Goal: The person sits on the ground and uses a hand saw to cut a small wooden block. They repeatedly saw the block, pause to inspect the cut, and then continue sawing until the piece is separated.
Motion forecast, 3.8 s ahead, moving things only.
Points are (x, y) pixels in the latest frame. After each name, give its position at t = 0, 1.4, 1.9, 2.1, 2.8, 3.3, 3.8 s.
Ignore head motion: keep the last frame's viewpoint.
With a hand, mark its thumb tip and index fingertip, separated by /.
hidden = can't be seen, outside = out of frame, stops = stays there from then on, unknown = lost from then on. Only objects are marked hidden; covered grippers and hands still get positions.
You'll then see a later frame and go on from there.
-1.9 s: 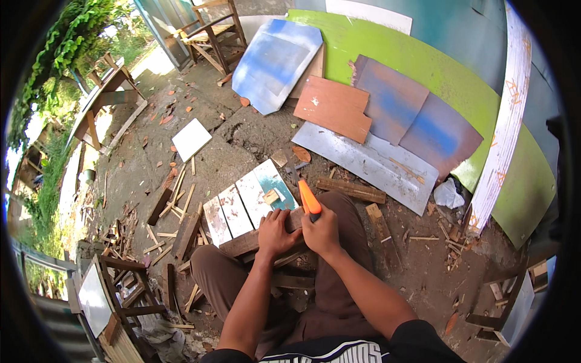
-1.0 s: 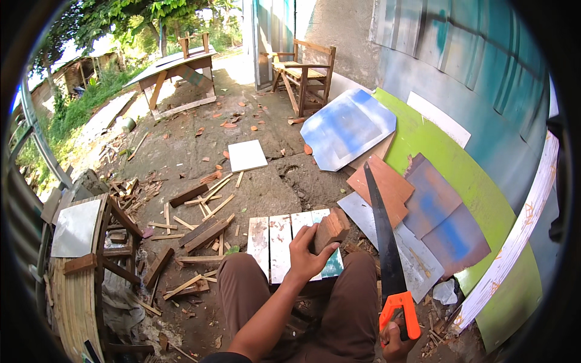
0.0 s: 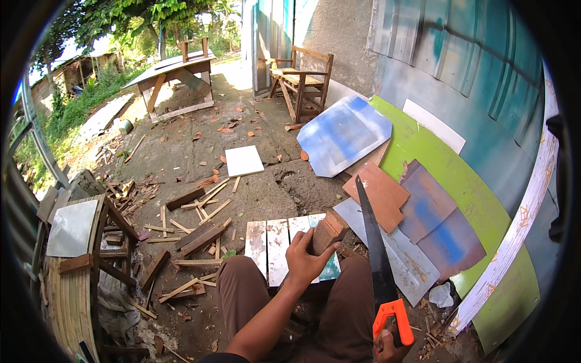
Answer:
hand saw with orange handle: (382, 275) (372, 310) (372, 322) (369, 325) (369, 328) (369, 331) (363, 264)
long brown wooden block: (325, 236) (308, 268) stops
left hand: (337, 244)/(314, 230) (348, 277)/(339, 258) stops
right hand: (385, 329)/(384, 336) (390, 347)/(376, 330) outside/(380, 352) outside/(379, 350) outside/(379, 353) outside/(377, 348) (369, 281)/(364, 269)

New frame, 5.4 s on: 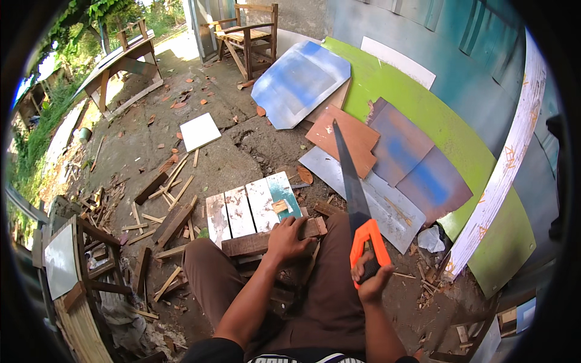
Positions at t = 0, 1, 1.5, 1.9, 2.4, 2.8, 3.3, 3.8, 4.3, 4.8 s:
hand saw with orange handle: (359, 211) (344, 247) (316, 251) (267, 243) (264, 226) (272, 233) stops
long brown wooden block: (273, 238) (246, 203) (203, 239) (152, 271) (150, 283) (178, 255) (222, 232) (225, 235) (227, 232) (240, 218)
long knife with wooden handle: hidden hidden hidden hidden hidden (329, 250) (329, 250) (327, 246) (329, 246) (344, 171)
left hand: (316, 238)/(304, 218) (265, 208)/(238, 184) (199, 217)/(171, 208) (142, 255)/(119, 251) (142, 267)/(120, 264) (183, 249)/(149, 240) (230, 232)/(185, 219) (218, 236)/(177, 226) (225, 232)/(184, 223) (261, 230)/(227, 214)
right hand: (389, 261)/(360, 267) (394, 303)/(360, 306) (349, 299)/(333, 277) (275, 289)/(280, 257) (272, 269)/(268, 253) (345, 232)/(346, 221) (322, 269)/(329, 266) (313, 268)/(332, 263) (320, 260)/(339, 260) (337, 210)/(352, 191)

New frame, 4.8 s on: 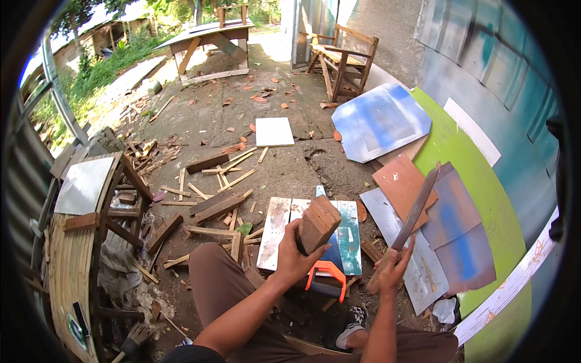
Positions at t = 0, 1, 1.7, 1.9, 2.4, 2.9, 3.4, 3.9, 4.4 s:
long brown wooden block: (315, 229) (320, 228) (322, 229) (326, 231) (305, 249) (305, 249) (305, 249) (274, 244) (281, 240)
long knife with wooden handle: (411, 220) (307, 200) (319, 199) (323, 202) (327, 211) (322, 218) (303, 214) (359, 253) (348, 227)
left hand: (328, 247)/(302, 220) (333, 242)/(305, 220) (335, 242)/(310, 220) (336, 245)/(313, 221) (294, 213)/(268, 170) (355, 174)/(356, 123) (302, 254)/(267, 220) (289, 245)/(268, 230) (290, 250)/(269, 237)
right hand: (394, 252)/(411, 240) (359, 251)/(336, 220) (367, 246)/(347, 215) (371, 250)/(352, 219) (369, 255)/(351, 222) (364, 260)/(344, 226) (347, 262)/(329, 228) (358, 261)/(376, 238) (357, 247)/(370, 228)

